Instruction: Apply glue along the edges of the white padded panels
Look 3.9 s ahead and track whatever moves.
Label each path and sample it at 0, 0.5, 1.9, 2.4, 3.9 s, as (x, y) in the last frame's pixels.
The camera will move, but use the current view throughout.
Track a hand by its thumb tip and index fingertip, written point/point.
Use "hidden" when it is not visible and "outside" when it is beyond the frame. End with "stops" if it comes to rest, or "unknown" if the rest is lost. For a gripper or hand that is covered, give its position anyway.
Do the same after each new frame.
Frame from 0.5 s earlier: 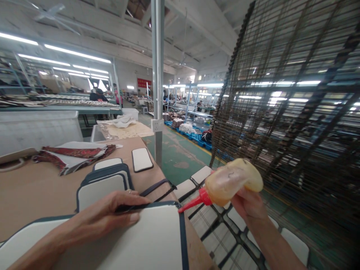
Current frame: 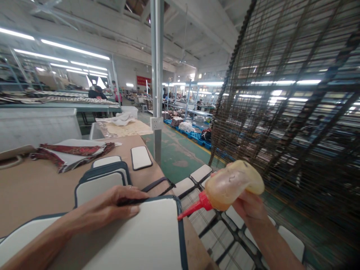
glue squeeze bottle with red nozzle: (231, 187) (232, 194) (229, 195) (226, 186) (214, 199)
white padded panel with dark edging: (115, 241) (119, 245) (128, 220) (141, 212) (142, 222)
left hand: (143, 208)/(155, 199) (145, 205)/(156, 201) (140, 188)/(146, 181) (144, 189)/(145, 180) (147, 180)/(150, 175)
right hand: (238, 188)/(230, 165) (238, 194)/(226, 168) (236, 197)/(239, 175) (232, 186)/(237, 173) (221, 200)/(224, 184)

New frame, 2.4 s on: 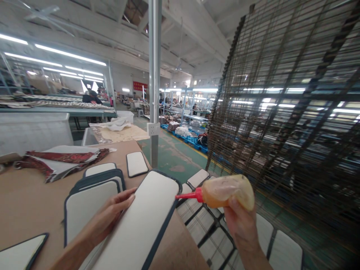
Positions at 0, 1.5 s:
glue squeeze bottle with red nozzle: (225, 193) (213, 206)
white padded panel with dark edging: (138, 224) (138, 235)
left hand: (141, 199)/(141, 188) (144, 188)/(147, 183)
right hand: (230, 192)/(235, 179) (221, 207)/(223, 191)

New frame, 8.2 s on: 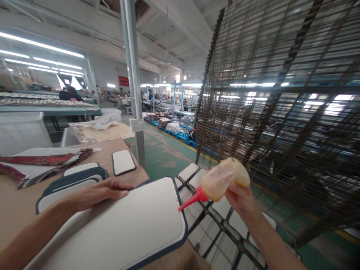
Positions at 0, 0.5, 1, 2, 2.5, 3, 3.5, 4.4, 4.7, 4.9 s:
glue squeeze bottle with red nozzle: (222, 180) (227, 187) (228, 190) (220, 188) (210, 192) (203, 197) (200, 204) (222, 185) (252, 162) (257, 171)
white padded panel with dark edging: (127, 229) hidden hidden (137, 212) (135, 211) (135, 214) (139, 211) (134, 201) (139, 202) (141, 203)
right hand: (231, 181)/(225, 160) (236, 190)/(227, 164) (236, 193)/(233, 170) (225, 189)/(234, 176) (214, 193)/(221, 178) (207, 197)/(213, 182) (204, 204)/(209, 185) (227, 187)/(222, 175) (263, 161)/(254, 148) (266, 174)/(256, 148)

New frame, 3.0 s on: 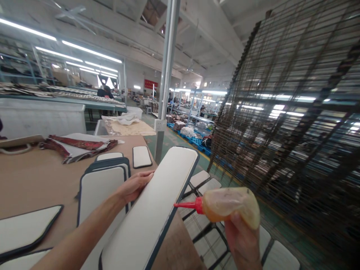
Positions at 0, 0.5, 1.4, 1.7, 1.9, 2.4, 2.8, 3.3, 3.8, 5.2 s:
glue squeeze bottle with red nozzle: (227, 205) (222, 212) (248, 198) (289, 179) (295, 191) (287, 193) (259, 207) (295, 208) (319, 236) outside
white padded panel with dark edging: (156, 206) (159, 204) (155, 194) (162, 195) (162, 197) (162, 200) (165, 194) (181, 196) (191, 203) outside
left hand: (160, 178)/(163, 173) (161, 172)/(164, 169) (159, 165)/(161, 162) (155, 179)/(160, 174) unknown
right hand: (233, 206)/(238, 192) (228, 213)/(232, 195) (256, 200)/(248, 188) (305, 180)/(291, 166) (310, 195)/(294, 166) (300, 200)/(296, 174) (277, 210)/(263, 185) (310, 213)/(311, 203) (328, 243)/(336, 228) outside

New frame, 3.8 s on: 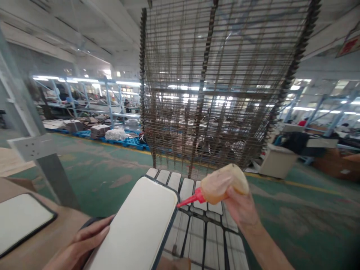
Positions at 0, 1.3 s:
glue squeeze bottle with red nozzle: (222, 184) (250, 230)
white padded panel with dark edging: (138, 229) (211, 218)
left hand: (108, 227)/(113, 218) (203, 200)/(201, 196)
right hand: (226, 188)/(225, 172) (257, 228)/(259, 217)

